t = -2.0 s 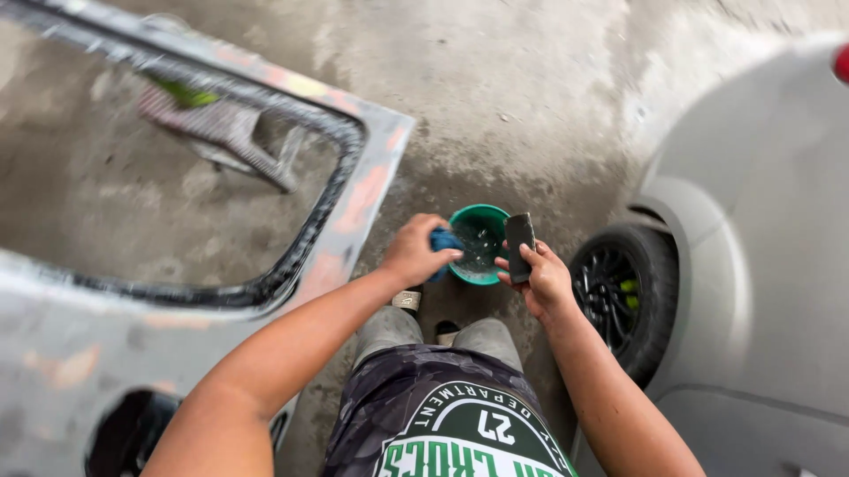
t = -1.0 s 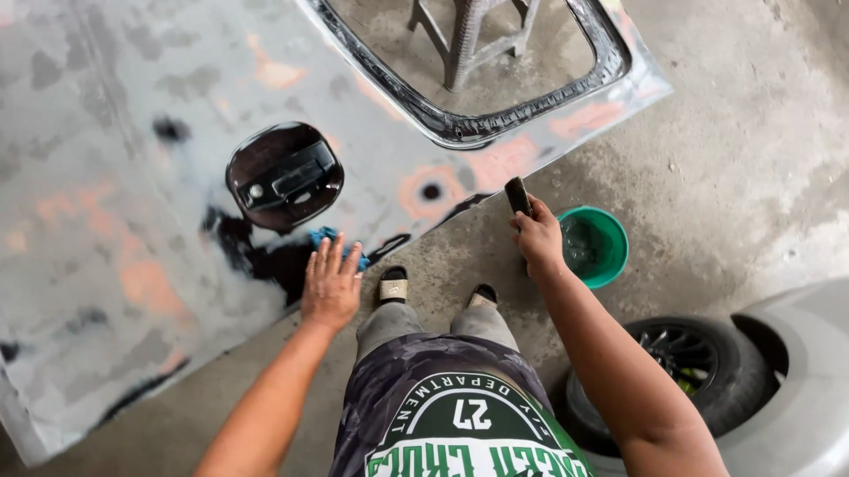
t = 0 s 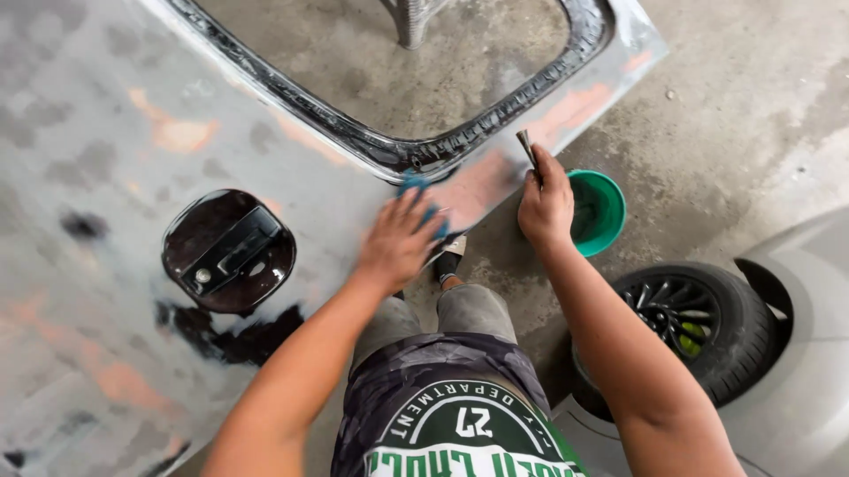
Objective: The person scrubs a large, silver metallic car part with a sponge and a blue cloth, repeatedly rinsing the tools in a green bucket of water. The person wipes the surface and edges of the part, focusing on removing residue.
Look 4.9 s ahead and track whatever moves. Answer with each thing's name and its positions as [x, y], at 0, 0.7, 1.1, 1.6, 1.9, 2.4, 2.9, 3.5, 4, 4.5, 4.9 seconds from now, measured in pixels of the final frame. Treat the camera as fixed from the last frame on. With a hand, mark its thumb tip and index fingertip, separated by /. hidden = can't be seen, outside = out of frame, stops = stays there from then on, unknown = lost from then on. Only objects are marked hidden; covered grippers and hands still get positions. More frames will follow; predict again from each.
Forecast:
blue cloth: [424, 205] [296, 163] [301, 128] [306, 126] [306, 123] [309, 122] [315, 121] [320, 123] [319, 120] stops
dark sanding sponge block: [529, 155] [482, 69] [482, 69] [482, 69] [482, 69] [482, 69] [395, 161] [376, 191] stops
left hand: [438, 243]/[442, 208] [333, 178]/[312, 145] [341, 145]/[320, 110] [344, 143]/[324, 107] [345, 139]/[326, 104] [346, 140]/[327, 105] [349, 139]/[333, 104] [354, 139]/[336, 106] [353, 137]/[335, 103] stops
right hand: [531, 175]/[537, 147] [452, 184]/[482, 141] [373, 254]/[382, 203] [442, 164]/[462, 119] [406, 194]/[437, 142] [444, 177]/[455, 131] [410, 217]/[395, 180] [479, 111]/[525, 73] [395, 209]/[411, 166] [463, 113]/[508, 74] [498, 77]/[548, 59]

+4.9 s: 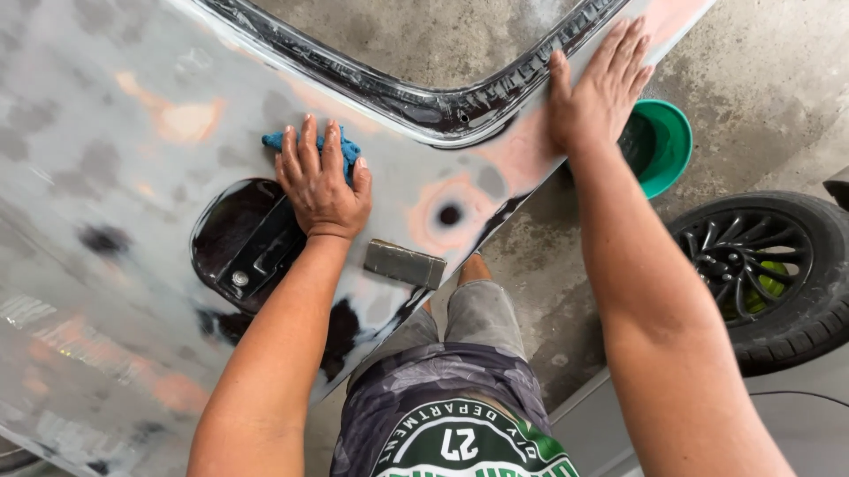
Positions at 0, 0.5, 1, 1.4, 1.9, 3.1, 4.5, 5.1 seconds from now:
blue cloth: [314, 147] [320, 143] [323, 144] [314, 145] [300, 138] [220, 190] [242, 197] [235, 200]
dark sanding sponge block: [405, 264] [405, 264] [405, 264] [405, 264] [405, 264] [374, 226] [345, 283] [342, 308]
left hand: [362, 163]/[331, 124] [368, 157]/[337, 115] [368, 162]/[339, 120] [362, 161]/[332, 120] [340, 165]/[320, 119] [271, 218]/[244, 176] [284, 212]/[255, 175] [276, 216]/[247, 181]
right hand: [552, 61]/[623, 27] [418, 212]/[456, 159] [587, 40]/outside [551, 67]/[621, 29] [454, 157]/[492, 108] [418, 226]/[386, 206] [387, 288]/[352, 269] [400, 310]/[350, 302]

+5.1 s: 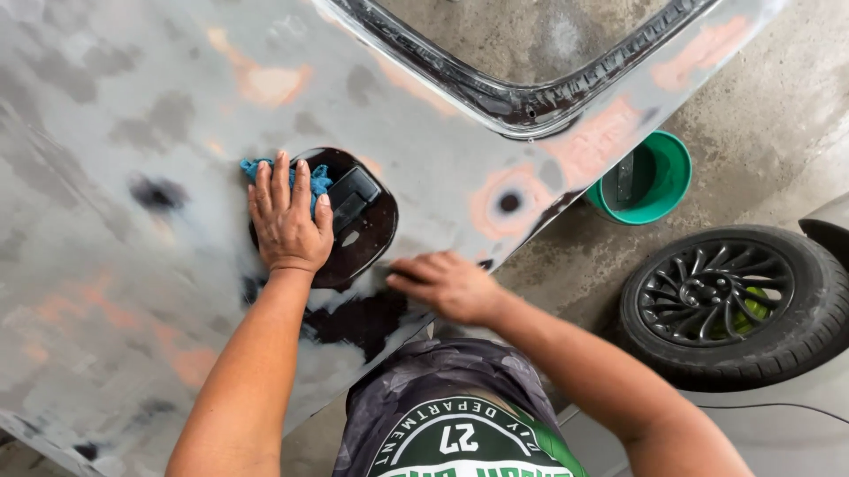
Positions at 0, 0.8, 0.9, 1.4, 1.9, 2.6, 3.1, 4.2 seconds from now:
blue cloth: [288, 176] [281, 177] [279, 176] [270, 174] [265, 174] [376, 156] [142, 371] [121, 371]
dark sanding sponge block: [393, 276] [430, 124] [384, 184] [337, 108] [315, 73] [470, 152] [413, 225] [322, 196]
left hand: [324, 196]/[301, 161] [319, 199]/[296, 161] [318, 197]/[295, 159] [310, 197]/[288, 159] [305, 201]/[283, 164] [422, 195]/[420, 162] [189, 380]/[179, 349] [160, 382]/[143, 350]
right hand: [431, 290]/[389, 277] [452, 152]/[436, 118] [426, 205]/[390, 181] [376, 144]/[353, 103] [369, 96]/[338, 62] [495, 170]/[488, 138] [441, 230]/[433, 203] [363, 198]/[356, 174]

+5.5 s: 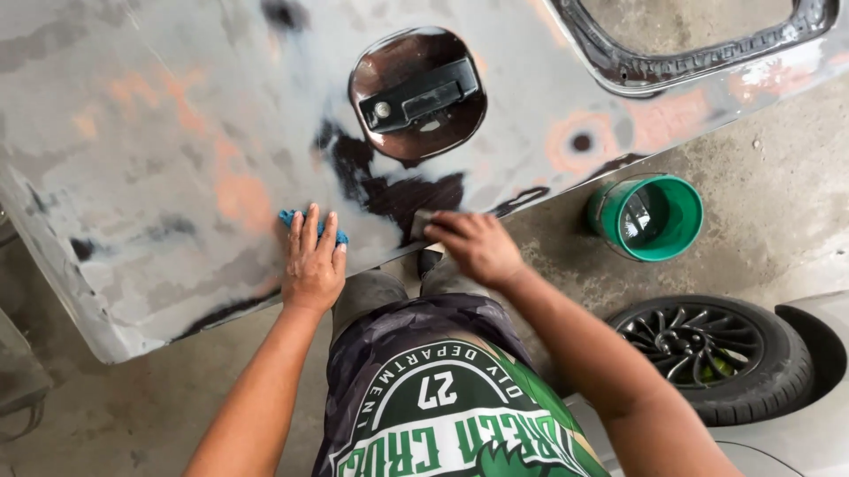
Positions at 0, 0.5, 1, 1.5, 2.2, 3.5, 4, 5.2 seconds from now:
blue cloth: [313, 228] [313, 239] [216, 236] [190, 238] [188, 238] [162, 229] [155, 240] [5, 316]
dark sanding sponge block: [430, 225] [391, 214] [426, 172] [393, 164] [265, 193] [286, 231] [237, 255] [165, 209]
left hand: [340, 249]/[332, 215] [342, 247]/[316, 215] [236, 258]/[211, 228] [203, 269]/[197, 236] [204, 270]/[195, 234] [182, 257]/[159, 222] [177, 267]/[152, 232] [23, 337]/[7, 310]
right hand: [451, 242]/[426, 228] [414, 227]/[389, 215] [428, 181]/[426, 155] [390, 186]/[392, 162] [283, 212]/[268, 192] [312, 240]/[302, 227] [265, 261]/[246, 251] [179, 228]/[165, 207]

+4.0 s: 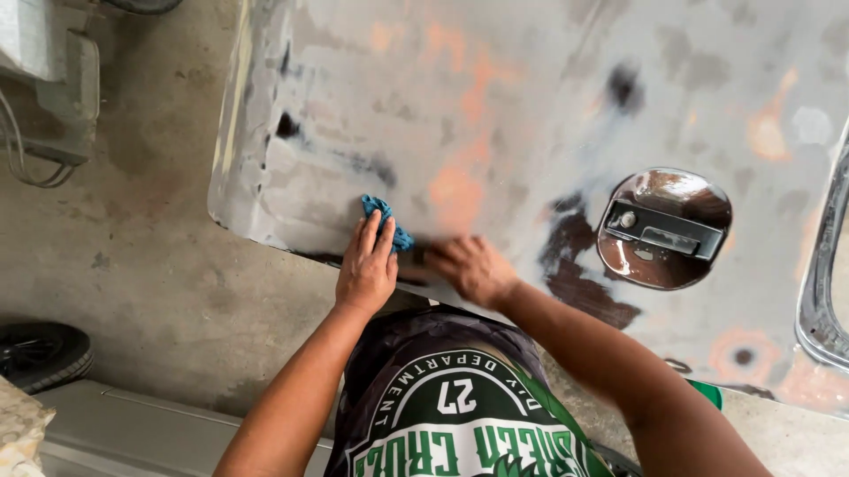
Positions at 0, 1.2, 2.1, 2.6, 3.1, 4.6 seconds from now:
blue cloth: [386, 224] [212, 231] [308, 219] [373, 217] [500, 243] [520, 256]
dark sanding sponge block: [427, 254] [404, 200] [372, 275] [492, 266] [614, 252] [639, 247]
left hand: [393, 254]/[389, 218] [219, 255]/[215, 227] [310, 249]/[316, 220] [376, 245]/[381, 219] [498, 272]/[508, 243] [508, 283]/[524, 257]
right hand: [453, 272]/[434, 254] [409, 221]/[407, 199] [395, 305]/[371, 279] [505, 290]/[486, 265] [631, 275]/[621, 254] [671, 272]/[649, 249]

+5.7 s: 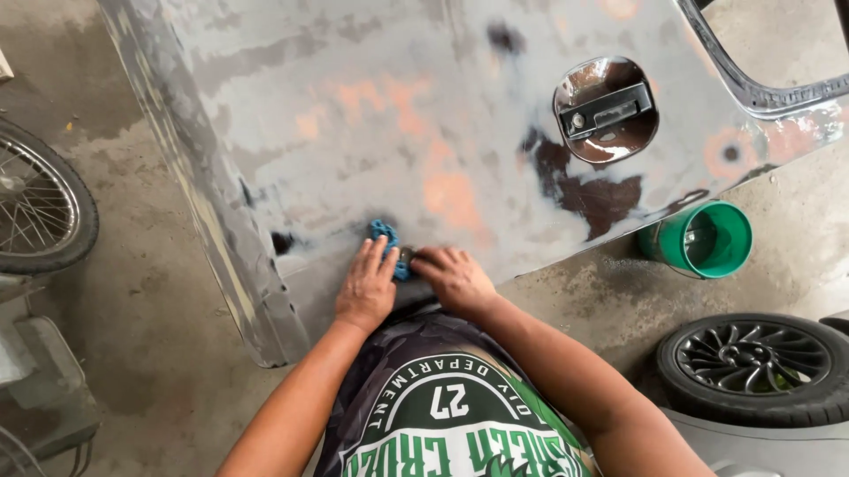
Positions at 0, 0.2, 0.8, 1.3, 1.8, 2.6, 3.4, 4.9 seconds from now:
blue cloth: [387, 249] [350, 233] [379, 214] [389, 216] [393, 214] [400, 206] [392, 216] [386, 211]
dark sanding sponge block: [414, 261] [497, 188] [504, 110] [468, 128] [460, 167] [498, 45] [433, 196] [442, 42]
left hand: [390, 280]/[394, 247] [360, 261]/[354, 229] [390, 240]/[369, 206] [401, 242]/[380, 207] [403, 240]/[384, 204] [412, 238]/[392, 200] [411, 236]/[386, 203] [403, 237]/[380, 202]
right hand: [444, 265]/[425, 245] [516, 201]/[503, 185] [516, 121]/[501, 105] [483, 144]/[469, 128] [496, 179]/[455, 169] [501, 68]/[495, 41] [461, 202]/[434, 198] [450, 67]/[438, 43]

